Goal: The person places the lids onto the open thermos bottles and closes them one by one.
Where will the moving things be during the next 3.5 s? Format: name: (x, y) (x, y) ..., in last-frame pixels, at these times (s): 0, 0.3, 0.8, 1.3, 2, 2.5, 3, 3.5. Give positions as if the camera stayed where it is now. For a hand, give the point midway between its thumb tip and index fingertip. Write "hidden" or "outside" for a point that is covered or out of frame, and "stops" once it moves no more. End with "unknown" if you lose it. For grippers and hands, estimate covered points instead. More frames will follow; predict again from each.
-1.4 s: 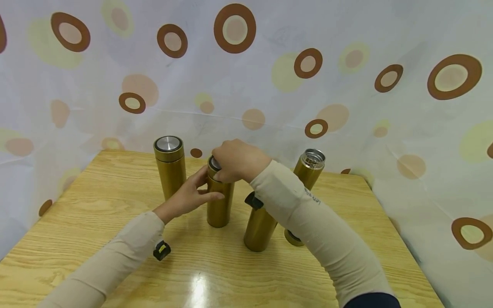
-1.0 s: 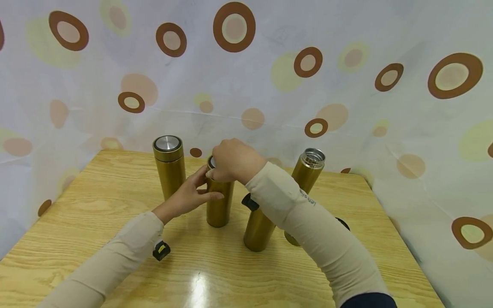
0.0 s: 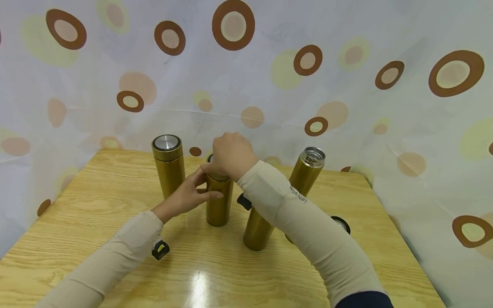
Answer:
right hand: (220, 166) (219, 167) (217, 170) (222, 169) (227, 170) (228, 172) stops

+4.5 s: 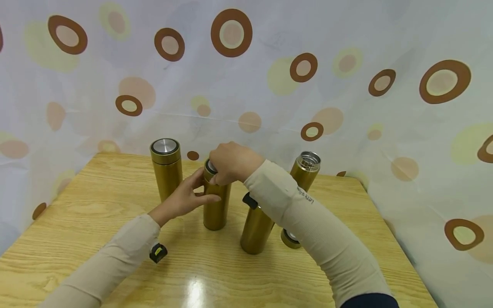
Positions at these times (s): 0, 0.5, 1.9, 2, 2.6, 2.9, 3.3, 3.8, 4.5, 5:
gold thermos lid with silver top: (291, 238) (291, 238) (291, 238) (291, 238) (291, 238) (291, 238) (296, 236) (296, 236) (295, 235) (295, 227)
left hand: (226, 180) (225, 180) (270, 208) (272, 204) stops
right hand: (224, 179) (225, 177) (323, 192) (322, 195) (314, 206) (305, 215) (298, 229) (297, 233) (295, 229) (295, 224)

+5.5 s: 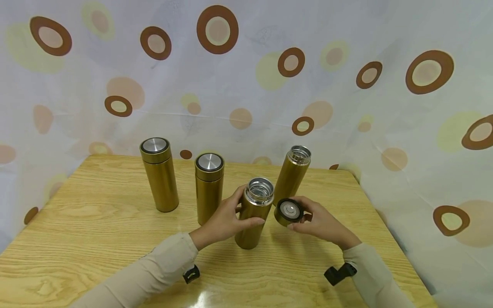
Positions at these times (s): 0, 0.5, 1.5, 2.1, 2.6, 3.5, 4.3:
gold thermos lid with silver top: (289, 212) (293, 204) (299, 192) (297, 187) (291, 181) (265, 182) (261, 185)
right hand: (290, 210) (295, 202) (302, 190) (306, 182) (299, 172) (267, 182) (261, 187)

